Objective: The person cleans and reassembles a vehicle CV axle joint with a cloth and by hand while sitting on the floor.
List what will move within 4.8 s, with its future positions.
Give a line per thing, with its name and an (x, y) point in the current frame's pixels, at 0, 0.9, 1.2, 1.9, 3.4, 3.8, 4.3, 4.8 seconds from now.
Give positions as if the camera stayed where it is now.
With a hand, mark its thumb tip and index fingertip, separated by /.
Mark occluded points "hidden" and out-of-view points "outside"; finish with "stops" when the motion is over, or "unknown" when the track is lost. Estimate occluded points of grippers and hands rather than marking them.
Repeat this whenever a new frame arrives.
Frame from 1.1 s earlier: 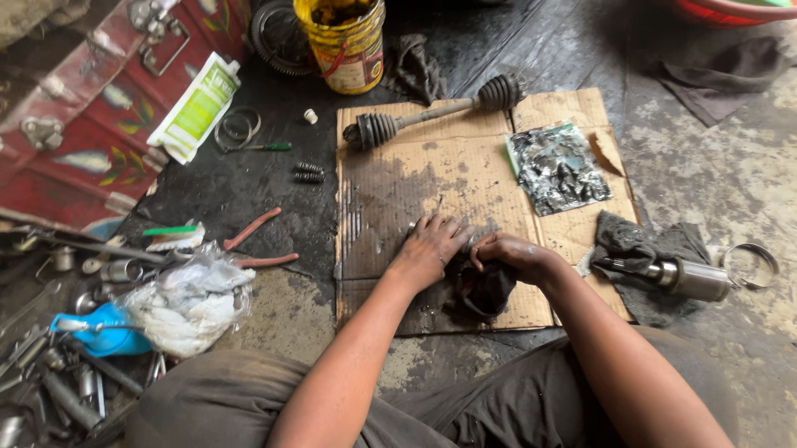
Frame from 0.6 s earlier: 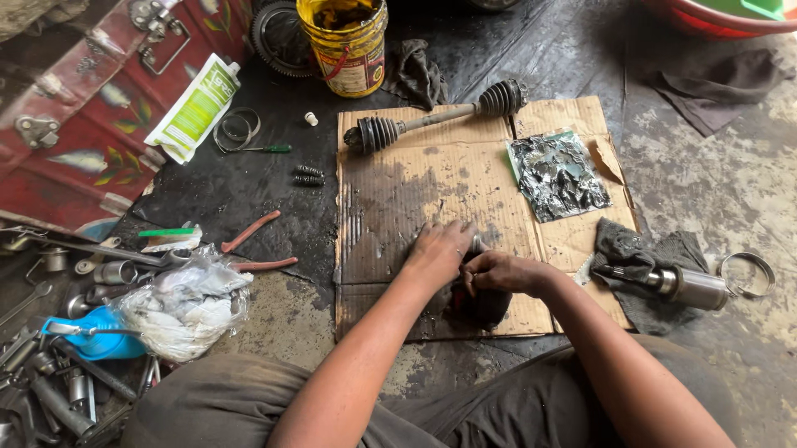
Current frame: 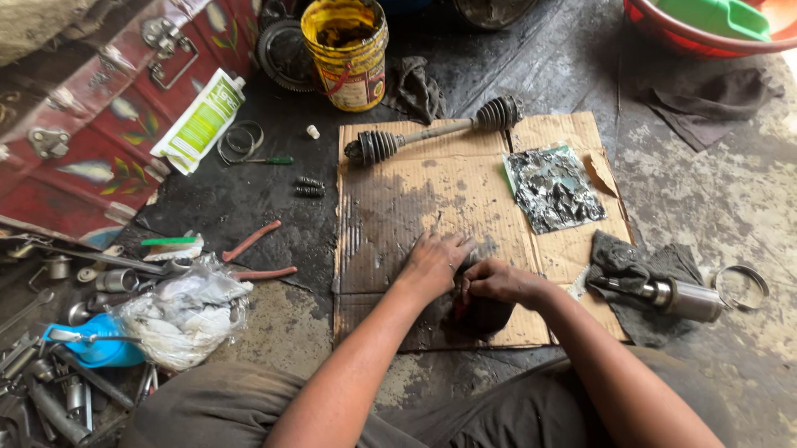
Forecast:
dark rag with red spots: (481, 311) (474, 315) (476, 317) (513, 308) (464, 315) (476, 318) (501, 299) (514, 257)
cylindrical metal CV joint housing: (471, 256) (455, 262) (458, 262) (452, 260) (460, 264) (461, 262) (458, 259) (451, 239)
left hand: (457, 273)/(475, 237) (439, 275)/(459, 234) (441, 275)/(466, 233) (433, 270)/(464, 228) (463, 273)/(471, 236) (458, 278)/(470, 230) (447, 277)/(457, 239) (467, 263)/(440, 220)
right hand: (470, 293)/(466, 300) (464, 282)/(463, 289) (463, 288)/(464, 301) (503, 267)/(501, 272) (462, 300)/(467, 299) (464, 296)/(458, 299) (486, 274)/(481, 280) (528, 233)/(509, 203)

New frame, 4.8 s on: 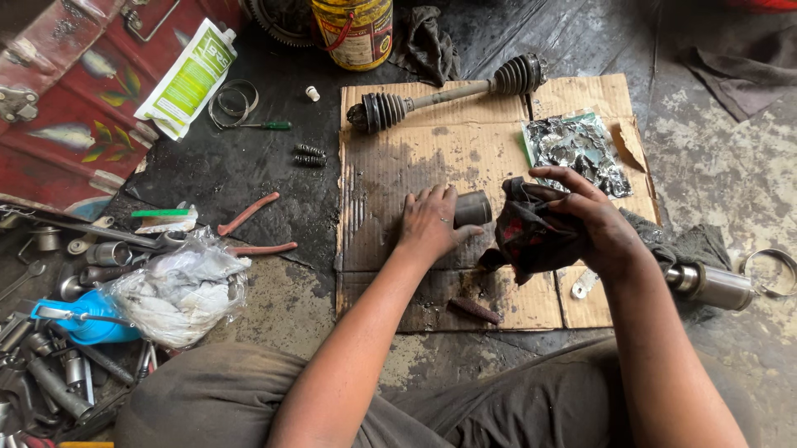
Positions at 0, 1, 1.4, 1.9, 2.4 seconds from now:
dark rag with red spots: (536, 233) (511, 225) (517, 236) (557, 243) (542, 248)
left hand: (481, 235)/(454, 189) (515, 166)/(525, 163) (496, 148)/(514, 141) (538, 261)/(542, 255) (496, 233)/(529, 226)
right hand: (553, 206)/(533, 173) (552, 198)/(561, 179) (556, 219)/(538, 227) (547, 197)/(535, 189) (540, 191)/(535, 187)

